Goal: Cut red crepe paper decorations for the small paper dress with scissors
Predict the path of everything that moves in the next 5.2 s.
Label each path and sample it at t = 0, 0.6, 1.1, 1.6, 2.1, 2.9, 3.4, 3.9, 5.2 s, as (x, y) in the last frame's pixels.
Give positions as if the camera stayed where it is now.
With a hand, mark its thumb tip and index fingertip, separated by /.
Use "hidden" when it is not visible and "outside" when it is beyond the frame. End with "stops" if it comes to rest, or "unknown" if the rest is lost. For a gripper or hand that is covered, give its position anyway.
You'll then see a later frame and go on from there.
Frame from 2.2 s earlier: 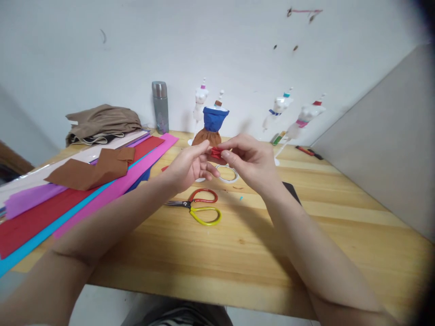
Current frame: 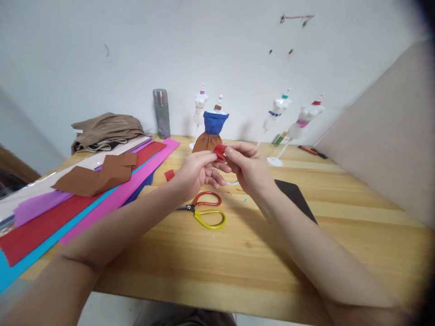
small red crepe paper piece: (220, 152) (221, 152) (220, 156) (219, 163) (221, 160) (220, 163) (221, 161) (221, 165) (220, 167)
left hand: (218, 154)/(225, 160) (213, 156)/(216, 164) (208, 157)/(207, 170) (212, 161)/(210, 173) (216, 162)/(217, 168) (215, 168)/(215, 174) (220, 167)/(215, 175) (228, 166)/(218, 172) (223, 170)/(221, 176)
right hand: (220, 151)/(220, 150) (222, 147)/(216, 151) (218, 160)/(215, 152) (216, 163)/(216, 160) (222, 162)/(225, 164) (216, 160)/(226, 165) (219, 154)/(229, 165) (219, 157)/(227, 164) (217, 160)/(225, 166)

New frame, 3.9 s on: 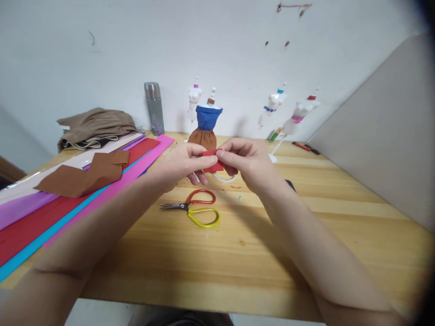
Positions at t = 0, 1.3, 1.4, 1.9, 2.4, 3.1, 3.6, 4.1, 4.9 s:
left hand: (220, 163)/(211, 170) (215, 167)/(214, 174) (216, 167)/(214, 174) (218, 159)/(211, 170) (214, 162)/(205, 169) (215, 163)/(209, 170) (212, 149)/(209, 166) (213, 162)/(212, 168) (216, 163)/(211, 168)

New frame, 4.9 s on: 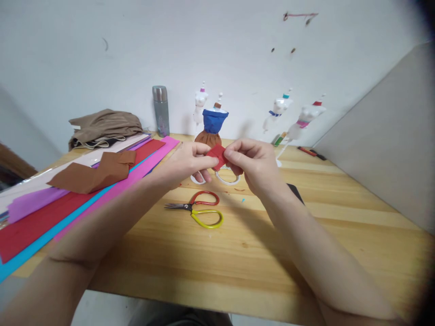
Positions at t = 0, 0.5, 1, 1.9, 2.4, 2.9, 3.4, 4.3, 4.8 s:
left hand: (221, 165)/(217, 169) (220, 160)/(219, 167) (223, 166)/(216, 173) (220, 159)/(220, 164) (221, 156)/(220, 166) (218, 160)/(220, 164) (217, 155)/(214, 163) (217, 158)/(216, 160) (215, 156)/(215, 154)

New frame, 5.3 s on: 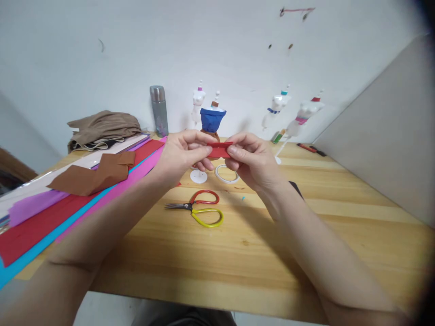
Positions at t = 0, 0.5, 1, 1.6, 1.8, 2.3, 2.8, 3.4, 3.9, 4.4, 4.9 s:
small red crepe paper piece: (219, 150) (223, 155) (221, 161) (223, 157) (222, 156) (223, 155) (220, 158) (215, 161) (213, 172) (214, 169) (211, 153)
left hand: (218, 150)/(217, 145) (219, 154)/(217, 151) (209, 134)/(210, 152) (220, 161)/(218, 170) (221, 159)/(219, 168) (221, 159)/(220, 167) (221, 165)/(219, 165) (217, 165)/(212, 166) (215, 166)/(212, 169) (214, 173)/(207, 177) (218, 154)/(206, 162)
right hand: (223, 152)/(229, 146) (230, 152)/(232, 149) (223, 151)/(233, 161) (227, 151)/(230, 151) (213, 158)/(219, 155) (214, 156)/(227, 158) (215, 158)/(226, 158) (217, 159)/(220, 161) (212, 168)/(222, 171) (214, 162)/(218, 173) (217, 161)/(221, 161)

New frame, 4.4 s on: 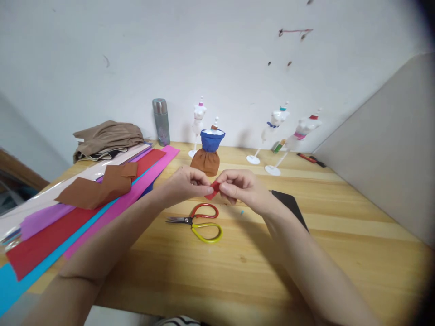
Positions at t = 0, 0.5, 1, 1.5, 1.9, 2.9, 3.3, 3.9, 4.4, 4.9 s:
small red crepe paper piece: (213, 189) (211, 175) (214, 175) (217, 176) (217, 174) (219, 178) (223, 173) (217, 172) (216, 178) (218, 177)
left hand: (214, 193)/(207, 196) (217, 177)/(206, 183) (215, 179)/(210, 182) (215, 179)/(214, 184) (215, 178)/(214, 182) (215, 182)/(215, 187) (211, 164)/(211, 178) (223, 180)/(222, 177) (220, 184)/(218, 180) (220, 184)/(217, 177)
right hand: (214, 186)/(217, 192) (217, 184)/(221, 182) (220, 181)/(222, 178) (218, 180)/(222, 180) (220, 179)/(223, 183) (219, 181)/(221, 189) (226, 174)/(229, 179) (222, 175)/(224, 180) (222, 183)/(215, 183) (217, 184)/(217, 178)

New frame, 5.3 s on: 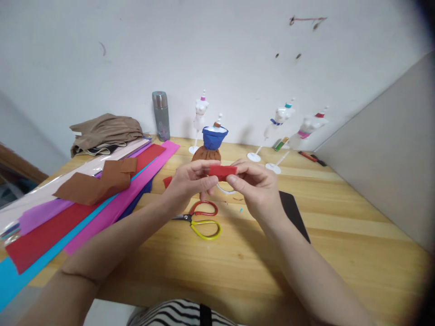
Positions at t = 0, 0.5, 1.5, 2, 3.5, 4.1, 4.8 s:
small red crepe paper piece: (222, 172) (218, 176) (216, 183) (216, 174) (219, 179) stops
left hand: (224, 181)/(220, 169) (221, 178)/(211, 187) (221, 181)/(211, 187) (214, 174)/(211, 181) (223, 182)/(211, 187) (226, 183)/(210, 187) (223, 187)/(216, 179)
right hand: (223, 176)/(229, 182) (221, 177)/(227, 183) (218, 181)/(225, 186) (217, 180)/(221, 173) (222, 177)/(228, 188) (220, 177)/(227, 183) (220, 176)/(228, 181)

